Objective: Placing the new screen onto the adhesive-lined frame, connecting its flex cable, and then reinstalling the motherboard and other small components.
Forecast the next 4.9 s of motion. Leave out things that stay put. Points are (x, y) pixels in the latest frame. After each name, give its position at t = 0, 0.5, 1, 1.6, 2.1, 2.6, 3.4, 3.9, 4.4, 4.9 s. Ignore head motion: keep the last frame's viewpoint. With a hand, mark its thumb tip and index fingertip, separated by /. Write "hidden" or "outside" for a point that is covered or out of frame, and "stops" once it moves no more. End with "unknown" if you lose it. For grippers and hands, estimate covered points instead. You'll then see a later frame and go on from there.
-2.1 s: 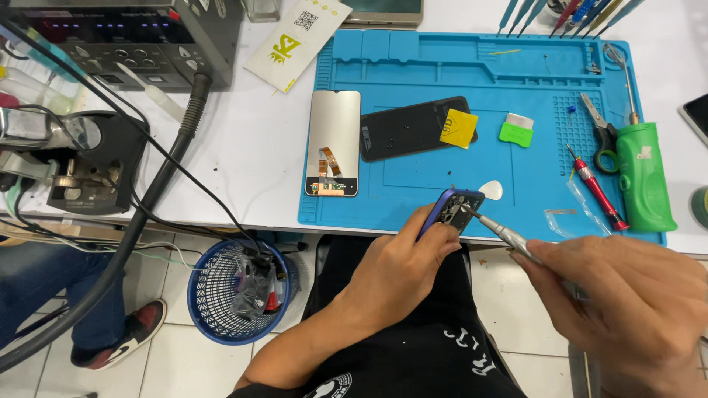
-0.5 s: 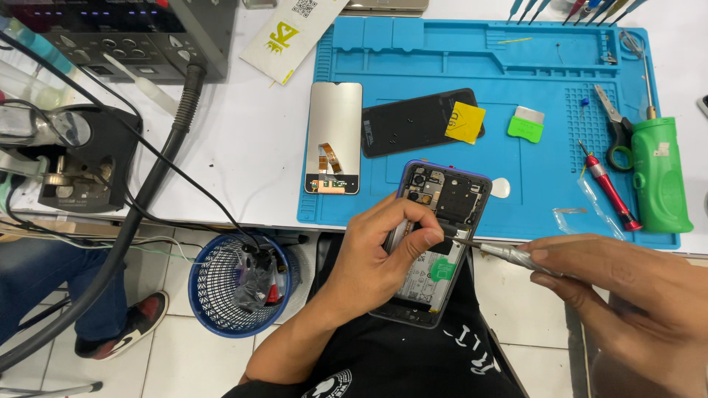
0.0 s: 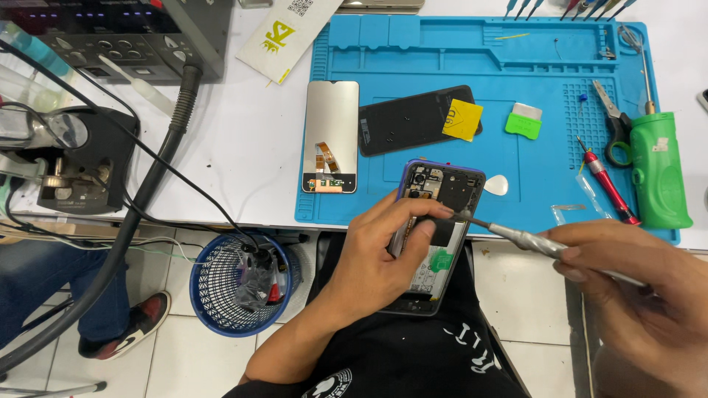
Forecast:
opened purple phone frame: (431, 238) (430, 231) (434, 220) (435, 218) (437, 220) (438, 221) (439, 232) (433, 238) (428, 237) (423, 233)
silver precision screwdriver: (553, 250) (530, 258) (509, 267) (517, 252) (518, 256) (517, 255) (540, 242) (533, 248) (537, 247) (538, 244)
left hand: (438, 228)/(448, 216) (428, 221)/(406, 150) (427, 225)/(427, 176) (430, 224)/(428, 174) (431, 225)/(431, 175) (433, 224)/(432, 177) (452, 230)/(448, 215) (433, 223)/(436, 222) (419, 216)/(420, 222) (429, 215)/(431, 211)
right hand: (573, 271)/(568, 255) (544, 276)/(531, 267) (510, 280)/(520, 262) (537, 255)/(541, 262) (519, 270)/(527, 249) (502, 257)/(516, 248) (528, 248)/(529, 232) (518, 259)/(532, 237) (536, 253)/(543, 240) (537, 249)/(541, 237)

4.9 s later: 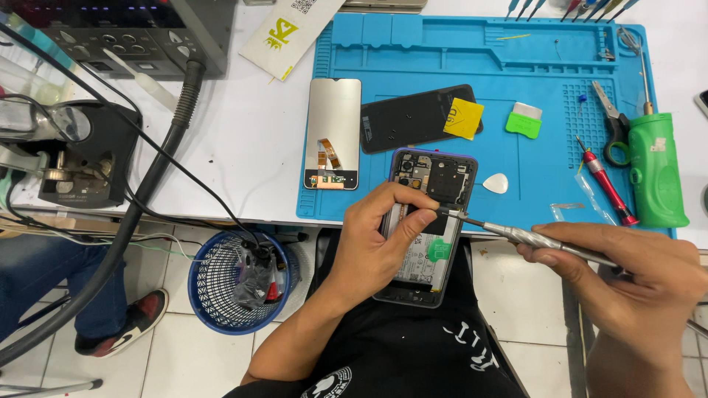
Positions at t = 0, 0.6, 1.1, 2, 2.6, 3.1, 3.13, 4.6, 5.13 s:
opened purple phone frame: (424, 229) (430, 234) (433, 231) (436, 205) (443, 209) (442, 208) (442, 209) (431, 235) (433, 233)
silver precision screwdriver: (538, 240) (534, 245) (530, 245) (524, 248) (529, 248) (528, 255) (525, 255) (546, 245) (542, 246)
left hand: (430, 210)/(432, 207) (440, 223)/(434, 221) (443, 226)/(440, 225) (443, 218)/(435, 224) (450, 223)/(442, 226) (447, 223)/(444, 222) (447, 223)/(444, 223) (434, 214)/(435, 220) (443, 220)/(438, 225)
right hand: (537, 245)/(541, 234) (529, 254)/(535, 236) (532, 257)/(532, 241) (518, 263)/(548, 229) (522, 260)/(544, 243) (488, 272)/(534, 221) (493, 268)/(534, 231) (535, 249)/(550, 238) (532, 253)/(545, 242)

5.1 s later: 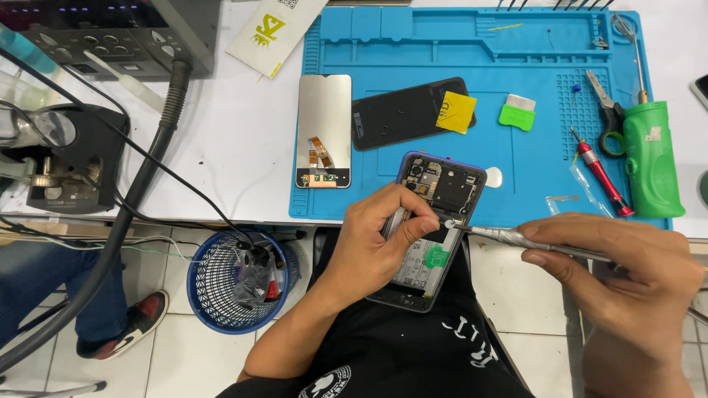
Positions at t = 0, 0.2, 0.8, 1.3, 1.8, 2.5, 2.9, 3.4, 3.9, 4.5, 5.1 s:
opened purple phone frame: (425, 232) (427, 233) (422, 224) (423, 211) (423, 208) (419, 207) (415, 205) (419, 206) (416, 208) (442, 247) (428, 232)
silver precision screwdriver: (535, 242) (534, 246) (550, 223) (546, 224) (545, 219) (530, 212) (525, 211) (527, 213) (527, 214) (532, 244) (534, 250)
left hand: (434, 218)/(430, 223) (436, 223)/(432, 231) (425, 216)/(437, 205) (415, 219)/(435, 211) (416, 219)/(435, 210) (414, 223)/(430, 214) (406, 222)/(427, 212) (410, 223)/(428, 216) (407, 223)/(425, 214) (446, 237)/(460, 225) (428, 223)/(438, 220)
right hand: (525, 250)/(539, 238) (524, 255)/(537, 235) (583, 246)/(571, 228) (549, 247)/(571, 231) (567, 225)/(566, 231) (522, 219)/(544, 220) (492, 241)/(533, 181) (525, 209)/(539, 213) (510, 221)/(533, 189) (525, 251)/(526, 233) (524, 252)/(533, 235)

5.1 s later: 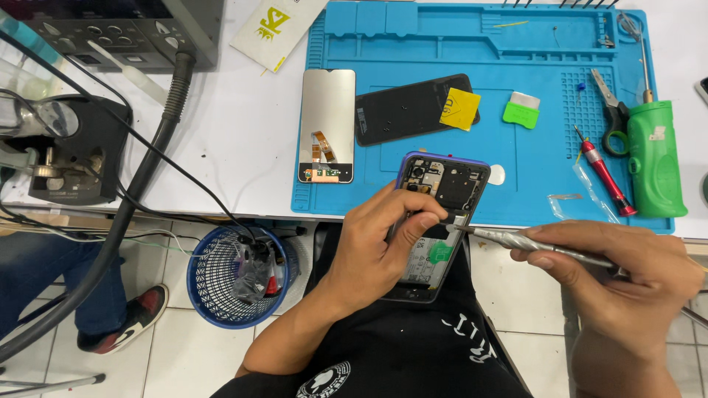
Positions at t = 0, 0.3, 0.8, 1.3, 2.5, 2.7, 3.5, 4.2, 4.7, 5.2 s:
opened purple phone frame: (431, 227) (428, 224) (418, 179) (386, 122) (390, 126) (419, 151) (421, 154) (391, 119) (391, 117) (399, 117)
silver precision screwdriver: (537, 247) (536, 243) (534, 206) (483, 217) (504, 211) (528, 187) (519, 185) (492, 212) (491, 211) (493, 216)
left hand: (432, 218)/(441, 216) (437, 217)/(437, 216) (430, 168)/(434, 147) (393, 118)/(390, 90) (394, 124)/(403, 107) (424, 144)/(436, 141) (434, 152)/(431, 158) (397, 131)/(345, 60) (397, 130)/(333, 59) (408, 137)/(383, 93)
right hand: (527, 249)/(536, 231) (533, 247)/(540, 229) (537, 222)/(549, 205) (516, 217)/(484, 222) (530, 234)/(503, 217) (541, 198)/(549, 184) (533, 181)/(527, 175) (498, 222)/(491, 216) (496, 217)/(494, 212) (494, 222)/(508, 221)

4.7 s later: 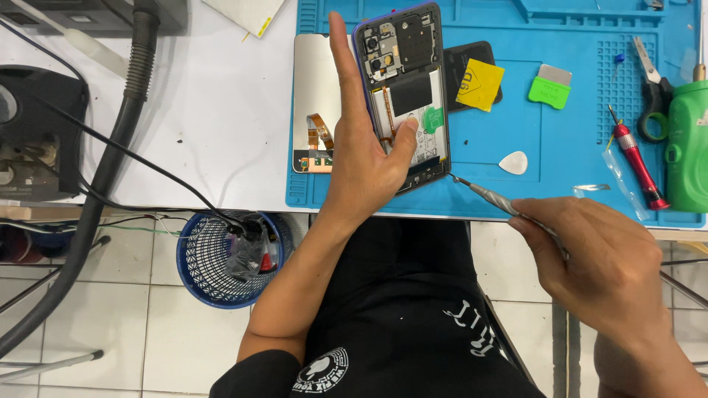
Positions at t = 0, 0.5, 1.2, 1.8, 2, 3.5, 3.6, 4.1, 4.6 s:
opened purple phone frame: (405, 99) (412, 98) (409, 99) (408, 98) (409, 97) (400, 114) (409, 122) (434, 139) (424, 132)
silver precision screwdriver: (515, 210) (514, 213) (511, 213) (511, 214) (509, 213) (555, 198) (544, 186) (527, 179) (541, 175)
left hand: (410, 115)/(334, 25) (422, 123)/(393, 67) (417, 124)/(406, 83) (416, 125)/(401, 85) (416, 124)/(403, 84) (401, 122)/(332, 53) (411, 134)/(421, 99) (446, 158)/(446, 161) (440, 147)/(439, 149)
right hand: (521, 217)/(519, 211) (516, 220)/(531, 218) (489, 212)/(527, 224) (492, 211)/(518, 218) (499, 208)/(510, 208) (538, 201)/(543, 194) (541, 179)/(540, 186) (519, 169)/(517, 181) (540, 166)/(538, 175)

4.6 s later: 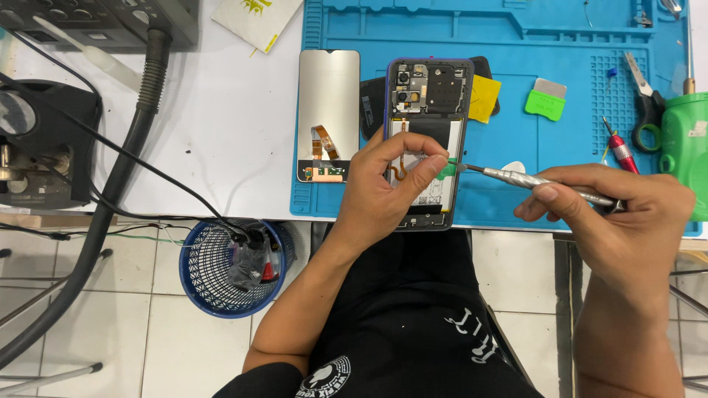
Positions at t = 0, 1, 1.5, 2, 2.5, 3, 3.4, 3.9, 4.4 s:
opened purple phone frame: (425, 144) (383, 123) (389, 123) (389, 124) (389, 125) (389, 124) (389, 125) (388, 123) (373, 124)
silver precision screwdriver: (538, 185) (512, 223) (488, 236) (488, 241) (489, 237) (485, 238) (486, 239) (484, 241) (480, 228)
left hand: (440, 157)/(439, 159) (397, 144)/(402, 107) (401, 146)/(411, 112) (400, 148)/(413, 113) (401, 148)/(414, 114) (400, 149)/(413, 114) (401, 148)/(412, 113) (400, 147)/(410, 113) (386, 148)/(397, 115)
right hand: (536, 176)/(535, 185) (522, 219)/(522, 222) (510, 240)/(488, 242) (464, 263)/(517, 261) (494, 238)/(532, 268) (489, 241)/(489, 240) (468, 242)/(505, 256) (470, 241)/(483, 244) (476, 235)/(484, 227)

